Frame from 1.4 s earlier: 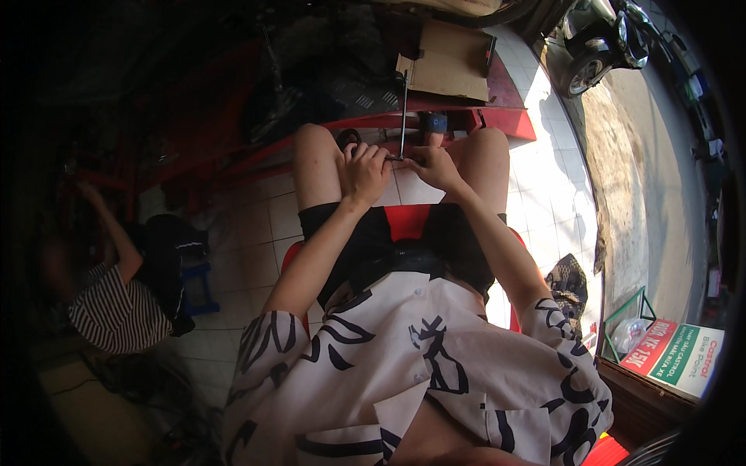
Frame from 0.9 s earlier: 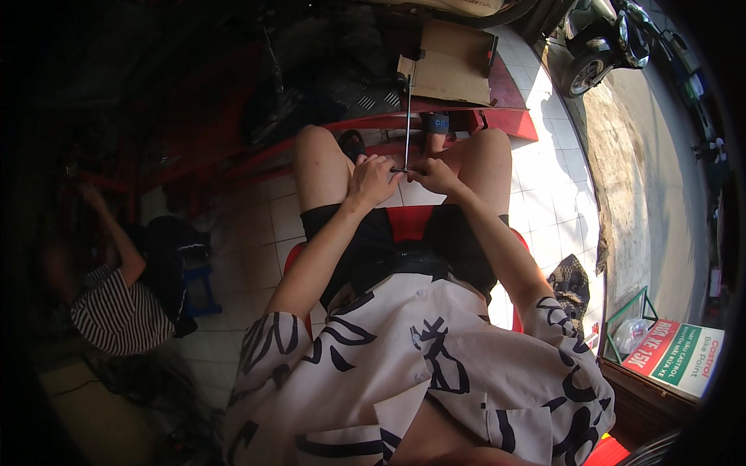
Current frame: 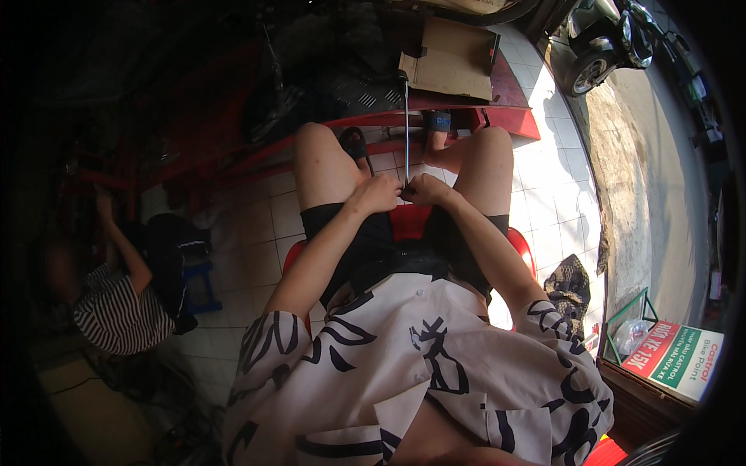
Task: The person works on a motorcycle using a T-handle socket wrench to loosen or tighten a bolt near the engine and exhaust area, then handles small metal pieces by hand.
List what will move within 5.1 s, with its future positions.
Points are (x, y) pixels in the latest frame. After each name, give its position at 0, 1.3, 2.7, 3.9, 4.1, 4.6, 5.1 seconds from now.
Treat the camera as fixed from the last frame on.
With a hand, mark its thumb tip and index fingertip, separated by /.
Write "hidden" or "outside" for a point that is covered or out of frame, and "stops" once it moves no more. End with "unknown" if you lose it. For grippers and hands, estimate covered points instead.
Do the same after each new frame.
metal T-handle socket wrench: (407, 140) (404, 127) (409, 175) (403, 122) (404, 125) (405, 134) (404, 122)
right hand: (403, 197)/(411, 194) (401, 189)/(394, 156) (403, 182)/(392, 156) (398, 182)/(396, 165) stops

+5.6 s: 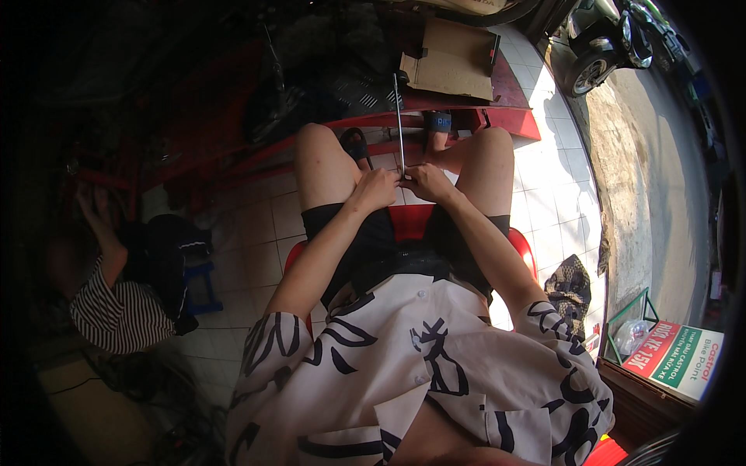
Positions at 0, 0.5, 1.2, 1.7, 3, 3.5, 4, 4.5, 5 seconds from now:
metal T-handle socket wrench: (400, 128) (401, 128) (382, 61) (370, 51) (356, 47) (345, 40) (367, 43) (357, 45) (352, 46)
left hand: (396, 184)/(395, 184) (396, 183)/(398, 182) (392, 130)/(391, 125) (376, 95)/(378, 95) (360, 76)/(354, 80) (367, 76)/(373, 76) (378, 71)/(381, 74) (360, 71)/(304, 54) (359, 68)/(346, 71)
right hand: (398, 185)/(403, 174) (399, 185)/(401, 172) (404, 124)/(403, 118) (385, 96)/(389, 88) (381, 75)/(382, 71) (356, 70)/(348, 63) (386, 67)/(386, 50) (380, 79)/(377, 76) (404, 51)/(411, 33)

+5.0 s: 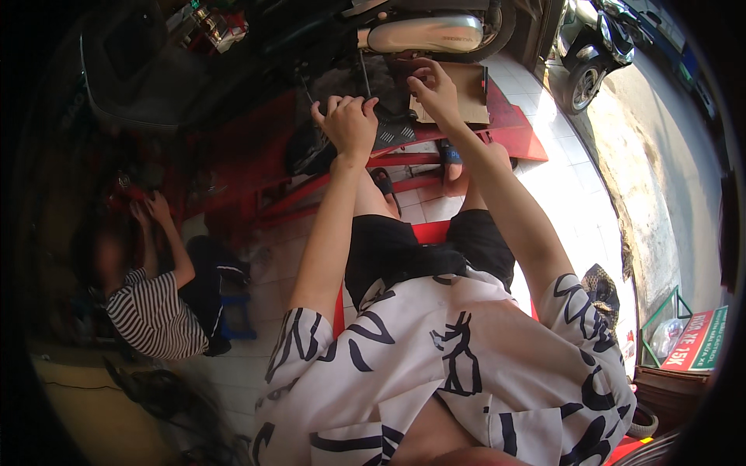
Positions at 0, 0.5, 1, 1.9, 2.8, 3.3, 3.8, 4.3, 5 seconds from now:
left hand: (373, 98)/(363, 102) (366, 96)/(369, 110) (373, 105)/(377, 121) (368, 97)/(363, 102) (377, 107)/(370, 118) (373, 102)/(386, 118) (377, 93)/(405, 102) (374, 79)/(396, 98) (366, 81)/(378, 111)
right hand: (410, 80)/(414, 64) (384, 124)/(377, 114) (370, 95)/(371, 98) (388, 110)/(380, 122) (385, 107)/(380, 98) (405, 113)/(398, 110) (378, 139)/(371, 145) (378, 129)/(374, 125) (400, 108)/(395, 108)

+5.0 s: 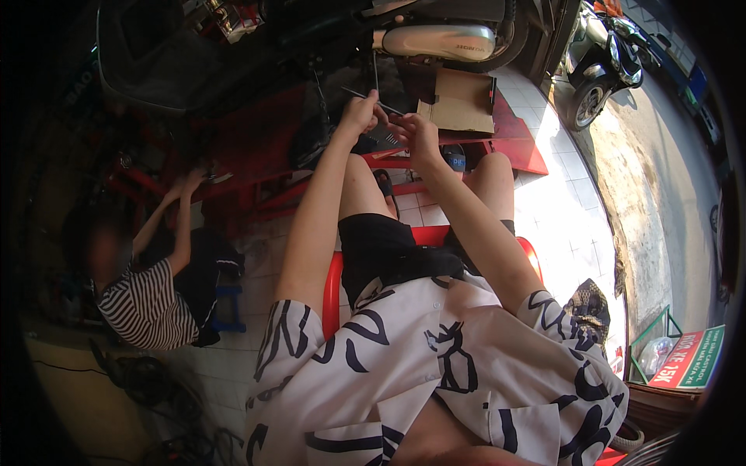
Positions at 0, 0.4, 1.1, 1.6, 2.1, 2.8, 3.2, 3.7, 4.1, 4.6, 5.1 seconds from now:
left hand: (375, 88)/(386, 119) (377, 93)/(388, 122) (388, 105)/(388, 112) (393, 109)/(393, 115) (386, 107)/(371, 107) (388, 102)/(352, 91) (390, 101)/(379, 107) (389, 103)/(371, 100) (389, 105)/(380, 103) (387, 107)/(379, 107) (383, 106)/(385, 112)
right hand: (408, 117)/(403, 117) (416, 95)/(410, 95) (391, 113)/(388, 110) (411, 109)/(404, 116) (412, 101)/(406, 99) (406, 118)/(397, 115) (401, 121)/(394, 110) (394, 126)/(384, 116) (394, 126)/(386, 115) (393, 127)/(395, 107) (395, 131)/(386, 125)

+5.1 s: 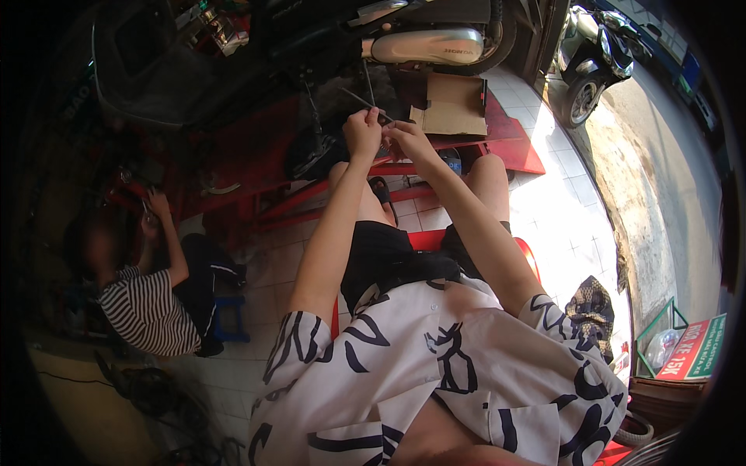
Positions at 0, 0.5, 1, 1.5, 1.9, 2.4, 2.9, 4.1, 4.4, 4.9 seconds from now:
metal T-handle socket wrench: (371, 87) (374, 89) (375, 87) (370, 89) (370, 87) (370, 85) (373, 95) (427, 142) (436, 137) (441, 142)
left hand: (375, 108)/(378, 114) (384, 118)/(345, 96) (380, 110)/(363, 100) (375, 111)/(376, 122) (380, 112)/(382, 114) (375, 114)/(362, 101) (384, 130)/(372, 134) (355, 73)/(359, 71) (350, 62)/(348, 60) (353, 60)/(354, 62)
right hand: (387, 131)/(379, 126) (392, 132)/(381, 129) (407, 128)/(411, 114) (401, 130)/(399, 118) (379, 132)/(381, 120) (369, 125)/(375, 119) (384, 139)/(389, 136) (420, 125)/(419, 128) (434, 126)/(433, 129) (439, 128)/(436, 131)

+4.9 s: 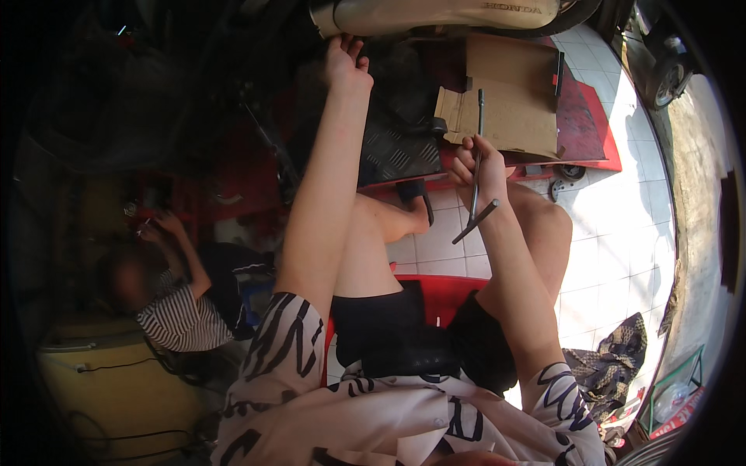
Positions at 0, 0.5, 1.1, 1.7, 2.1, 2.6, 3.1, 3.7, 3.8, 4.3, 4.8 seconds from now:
metal T-handle socket wrench: (478, 161) (412, 128) (372, 113) (335, 118) (347, 131) (347, 135) (352, 130) (339, 129) (339, 127) (346, 130) (345, 134)
left hand: (337, 33)/(341, 33) (408, 107)/(423, 112) (373, 113)/(388, 119) (321, 235)/(329, 223) (338, 222)/(318, 208) (405, 239)/(401, 198) (404, 237)/(384, 190) (312, 205)/(307, 185) (328, 209)/(321, 190) (373, 235)/(332, 194) (396, 237)/(372, 189)
right hand: (477, 135)/(470, 144) (411, 116)/(416, 139) (359, 83)/(362, 103) (363, 84)/(368, 111) (367, 109)/(357, 125) (343, 109)/(343, 128) (351, 97)/(345, 111) (346, 117)/(335, 132) (342, 122)/(334, 137) (351, 105)/(342, 123) (349, 96)/(335, 110)

